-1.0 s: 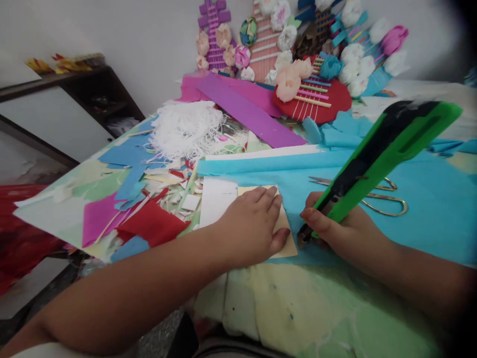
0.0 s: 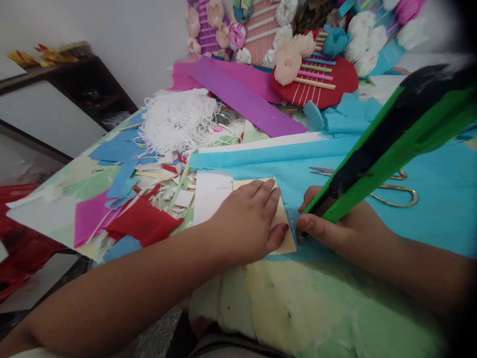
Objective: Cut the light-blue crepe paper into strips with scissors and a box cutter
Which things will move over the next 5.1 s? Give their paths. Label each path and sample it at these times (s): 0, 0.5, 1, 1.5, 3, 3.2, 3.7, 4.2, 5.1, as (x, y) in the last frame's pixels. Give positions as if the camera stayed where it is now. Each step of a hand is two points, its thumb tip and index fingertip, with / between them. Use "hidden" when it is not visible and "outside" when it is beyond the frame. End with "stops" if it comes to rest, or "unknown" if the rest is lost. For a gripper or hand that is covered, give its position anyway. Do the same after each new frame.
green and black box cutter: (384, 152) (376, 149) (384, 167) (378, 171) (374, 154) (378, 157) (390, 159) (397, 163) (384, 154)
right hand: (291, 219)/(306, 227) (291, 212)/(306, 223) (305, 217)/(319, 226) (286, 229)/(311, 233) (294, 218)/(309, 231) (292, 220)/(312, 232) (292, 223)/(315, 237) (289, 233)/(315, 237) (290, 228)/(313, 235)

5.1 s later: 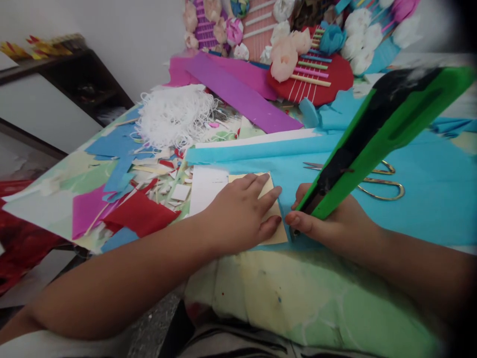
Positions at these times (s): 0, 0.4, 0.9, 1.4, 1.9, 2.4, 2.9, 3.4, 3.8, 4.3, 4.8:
green and black box cutter: (365, 145) (350, 145) (356, 134) hidden (436, 155) (440, 183) stops
gold-handled scissors: (363, 178) (363, 178) (363, 178) (363, 178) (363, 178) (367, 180) (404, 207) hidden hidden hidden hidden
pale yellow card: (259, 209) (259, 209) (248, 213) (209, 192) (202, 203) stops
left hand: (278, 217)/(278, 189) (277, 218)/(279, 189) (264, 221)/(269, 193) (266, 211)/(251, 197) (275, 255)/(266, 241) (276, 242)/(268, 240) (275, 241)/(269, 237) (285, 251)/(283, 237) (289, 257)/(281, 235) (390, 324)/(388, 239) unknown
right hand: (280, 217)/(303, 224) (280, 215)/(300, 226) (300, 174)/(306, 194) (351, 156)/(358, 178) (396, 172)/(444, 189) (368, 190)/(370, 185) (380, 205)/(362, 185) outside/(381, 284) (419, 282)/(413, 260) (363, 324)/(312, 282) (436, 256)/(349, 255)

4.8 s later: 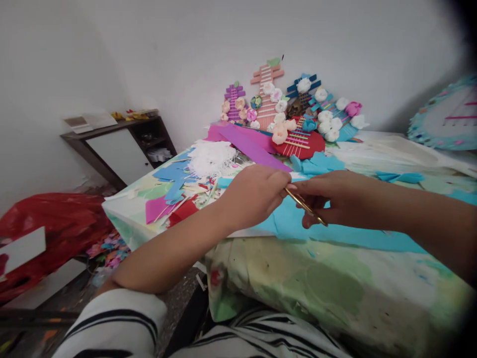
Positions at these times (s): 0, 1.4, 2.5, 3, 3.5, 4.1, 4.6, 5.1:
gold-handled scissors: (302, 203) (288, 196) (270, 198) (271, 201) (296, 181) (296, 217) (275, 186) (268, 176)
light-blue crepe paper sheet: (332, 221) (332, 221) (332, 221) (332, 221) (332, 221) (327, 218) (323, 212) (315, 206)
left hand: (289, 188)/(287, 183) (271, 233)/(270, 233) (269, 231)/(267, 234) (268, 231)/(265, 233) (266, 225)/(265, 224) (266, 182)/(265, 184) (263, 162)/(263, 163) (245, 204)/(238, 191)
right hand: (309, 210)/(284, 209) (283, 151)/(277, 175) (264, 164)/(264, 184) (258, 173)/(265, 186) (272, 182)/(292, 176) (289, 219)/(288, 201) (264, 190)/(268, 179) (261, 180)/(262, 173)

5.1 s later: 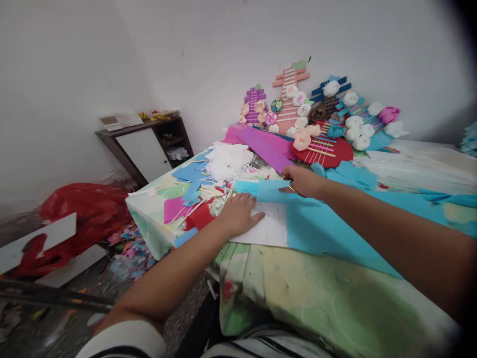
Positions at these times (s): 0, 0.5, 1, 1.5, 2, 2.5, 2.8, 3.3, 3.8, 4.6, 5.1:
gold-handled scissors: (291, 186) (287, 180) (285, 179) (286, 180) (312, 183) (273, 182) (289, 177) (292, 177) (292, 177) (293, 179) (297, 182)
light-blue crepe paper sheet: (344, 225) (340, 224) (337, 220) (335, 220) (333, 220) (324, 219) (317, 215) (317, 215) (308, 216) (322, 213) (341, 223)
left hand: (264, 214)/(256, 198) (275, 229)/(273, 215) (280, 231)/(276, 216) (278, 228)/(274, 216) (269, 225)/(273, 223) (268, 234)/(273, 226) (265, 232)/(273, 226) (267, 230)/(272, 227) (269, 232)/(272, 231) (266, 208)/(266, 208) (266, 164)/(262, 172)
right hand: (282, 189)/(283, 182) (279, 184)/(278, 176) (279, 182)/(277, 174) (280, 183)/(278, 176) (303, 193)/(309, 185) (271, 185)/(272, 181) (287, 180)/(288, 179) (255, 190)/(256, 174) (254, 188)/(253, 177) (295, 183)/(299, 181) (296, 187)/(300, 184)

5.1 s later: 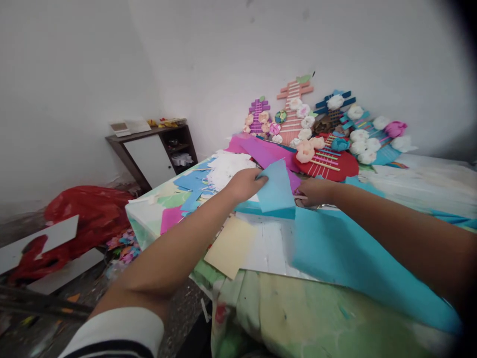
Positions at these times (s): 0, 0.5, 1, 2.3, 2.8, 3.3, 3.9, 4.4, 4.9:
gold-handled scissors: (300, 197) (309, 218) (328, 263) (309, 295) (311, 299) (377, 246) (317, 229) (309, 228) (307, 228)
light-blue crepe paper sheet: (347, 251) (347, 246) (344, 246) (336, 256) (342, 257) (340, 260) (358, 263) (356, 265) (353, 264)
left hand: (267, 179)/(262, 186) (270, 184)/(268, 189) (273, 284)/(277, 260) (271, 279)/(272, 279) (274, 284)/(278, 282) (280, 239)/(281, 238) (281, 185)/(281, 185) (274, 193)/(274, 194) (273, 195)/(272, 197)

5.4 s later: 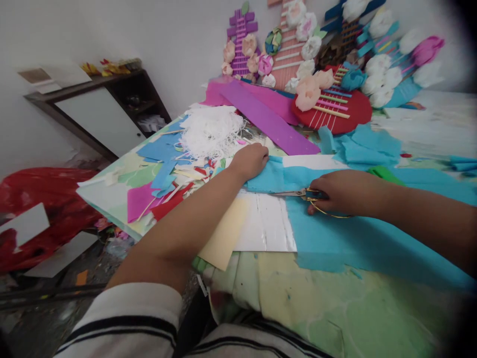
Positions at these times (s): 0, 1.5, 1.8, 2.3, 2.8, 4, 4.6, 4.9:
gold-handled scissors: (307, 197) (308, 199) (310, 200) (299, 198) (297, 198) (283, 194) (284, 195) (288, 197)
right hand: (307, 210)/(318, 201) (307, 212)/(321, 206) (309, 212)/(322, 209) (294, 212)/(311, 206) (292, 214)/(308, 204) (277, 207)/(294, 201) (277, 207)/(294, 202) (283, 210)/(299, 206)

